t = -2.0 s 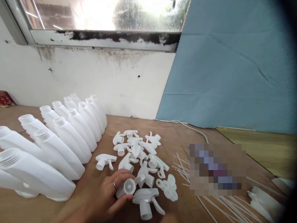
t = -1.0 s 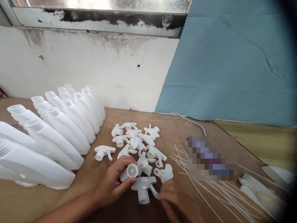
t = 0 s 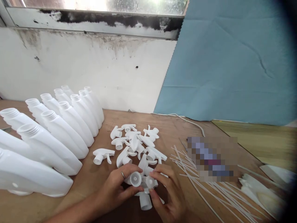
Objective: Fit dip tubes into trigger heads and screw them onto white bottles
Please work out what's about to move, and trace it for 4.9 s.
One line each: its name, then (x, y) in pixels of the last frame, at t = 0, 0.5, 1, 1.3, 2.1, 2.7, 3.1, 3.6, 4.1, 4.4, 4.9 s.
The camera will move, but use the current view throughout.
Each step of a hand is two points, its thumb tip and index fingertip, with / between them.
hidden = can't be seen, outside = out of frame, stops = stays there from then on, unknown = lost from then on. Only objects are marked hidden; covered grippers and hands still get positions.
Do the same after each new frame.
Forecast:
white trigger spray head: (135, 180) (133, 178) (135, 178) (136, 181) (136, 176) (134, 171) (125, 164) (136, 177) (141, 183) stops
white trigger spray head: (145, 198) (145, 198) (145, 198) (145, 198) (145, 198) (145, 198) (138, 195) (139, 161) stops
white trigger spray head: (145, 165) (145, 165) (145, 165) (145, 165) (145, 165) (145, 165) (145, 165) (146, 151) stops
thin white dip tube: hidden hidden hidden hidden hidden hidden hidden hidden hidden (213, 169) (163, 137)
small white ring gasket: (149, 181) (137, 177) hidden hidden hidden hidden hidden hidden hidden hidden hidden
left hand: (142, 189)/(143, 173) (136, 186)/(142, 165) (135, 186)/(139, 173) (140, 192)/(140, 177) (136, 185)/(135, 173) (129, 178)/(133, 168) (124, 170)/(122, 161) (129, 184)/(135, 173) (137, 191)/(141, 172) (138, 190)/(142, 176) (140, 190)/(144, 175)
right hand: (156, 186)/(151, 175) (142, 187)/(134, 176) (144, 182)/(139, 174) (146, 183)/(138, 181) (149, 183)/(142, 171) (191, 158)/(186, 156) (136, 215)/(128, 202) (147, 172)/(142, 158) (179, 153)/(175, 148) (209, 140)/(208, 133) (147, 163)/(147, 171)

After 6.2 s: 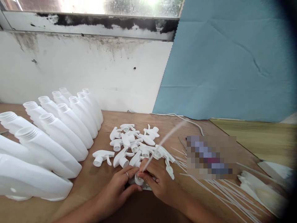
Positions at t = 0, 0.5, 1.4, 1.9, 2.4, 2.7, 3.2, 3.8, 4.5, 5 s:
white trigger spray head: (140, 181) (139, 180) (137, 186) (175, 169) (192, 152) (218, 147) (215, 148) (216, 149) (174, 170) (176, 173)
white plastic bottle: (33, 178) (33, 178) (33, 178) (33, 178) (79, 188) (119, 159) (113, 160) (119, 168) (128, 178) (129, 180)
thin white dip tube: (161, 143) (153, 138) (133, 143) (170, 125) (154, 134) (182, 153) (178, 155) (179, 157) hidden hidden
left hand: (141, 186)/(146, 169) (141, 187)/(147, 174) (139, 198)/(138, 173) unknown
right hand: (139, 171)/(143, 179) (138, 171)/(145, 181) (141, 194)/(143, 182) (178, 168)/(179, 160) (195, 153)/(192, 145) (217, 143)/(217, 140) (215, 144)/(215, 140) (213, 146)/(215, 145) (169, 174)/(166, 160) (168, 174)/(168, 164)

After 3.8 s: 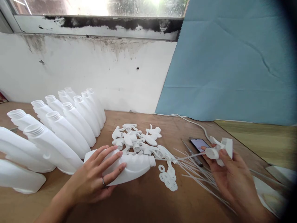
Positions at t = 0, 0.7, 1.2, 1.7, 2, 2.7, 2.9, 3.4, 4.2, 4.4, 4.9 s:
white trigger spray head: (220, 151) (177, 172) (178, 174) (180, 176) (181, 175) (182, 176) (184, 176) (199, 187) (216, 151) (252, 172) (189, 90)
white plastic bottle: (121, 167) (129, 177) (130, 179) (132, 181) (133, 181) (132, 182) (134, 183) (145, 200) (155, 177) (167, 179) (174, 112)
left hand: (112, 177)/(126, 167) (123, 189)/(138, 179) (125, 192)/(140, 181) (126, 193)/(141, 183) (127, 194)/(141, 183) (128, 193)/(140, 184) (130, 195)/(142, 185) (142, 216)/(149, 191) (134, 198)/(132, 178) (135, 200)/(144, 192) (131, 182)/(141, 167)
right hand: (217, 148)/(219, 147) (171, 175)/(168, 161) (170, 175)/(170, 165) (170, 175)/(170, 165) (171, 175)/(172, 164) (171, 177)/(172, 164) (173, 176)/(173, 163) (184, 204)/(171, 176) (191, 169)/(177, 159) (185, 182)/(174, 158) (170, 113)/(176, 106)

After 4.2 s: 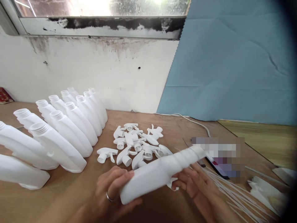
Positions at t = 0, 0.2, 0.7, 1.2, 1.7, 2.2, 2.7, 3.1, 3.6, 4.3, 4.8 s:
white trigger spray head: (218, 151) (255, 172) (191, 89) (184, 86) stops
white trigger spray head: (138, 160) (139, 161) (140, 161) (140, 163) (143, 179) (137, 178) (139, 179) (142, 180) (142, 182) (142, 181) (138, 183)
white plastic bottle: (155, 175) (168, 177) (176, 111) (171, 109) stops
thin white dip tube: hidden hidden hidden hidden hidden hidden hidden hidden (206, 184) (263, 140) (158, 143)
small white ring gasket: hidden hidden hidden hidden (164, 177) (138, 177) hidden hidden hidden hidden hidden
left hand: (134, 196)/(133, 176) (136, 198)/(145, 191) (132, 180)/(142, 166) (138, 185)/(148, 168) (139, 188)/(144, 172) (136, 185)/(140, 167) (137, 185)/(143, 178) (137, 184)/(139, 181) (134, 185)/(142, 181) (135, 188)/(142, 176) (136, 190)/(146, 172)
right hand: (192, 169)/(178, 159) (186, 181)/(175, 157) (172, 112)/(179, 106) (172, 111)/(183, 103) (170, 178)/(164, 175) (145, 185)/(136, 178) (146, 181)/(137, 180) (159, 165)/(151, 158) (183, 161)/(187, 166) (214, 123)/(207, 124) (140, 171)/(139, 182)

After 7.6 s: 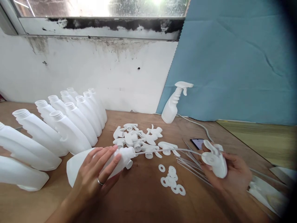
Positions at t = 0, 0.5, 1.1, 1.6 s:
white trigger spray head: (215, 160) (217, 160) (185, 163) (163, 176)
white plastic bottle: (97, 164) (102, 165) (106, 168) (114, 177)
thin white dip tube: (169, 149) (172, 147) (159, 159) hidden
left hand: (115, 165)/(120, 157) (118, 167)/(124, 157) (124, 173)/(132, 164) (135, 190)/(145, 180)
right hand: (218, 149)/(215, 155) (223, 150)/(215, 148) (188, 152)/(182, 149) (166, 170)/(157, 167)

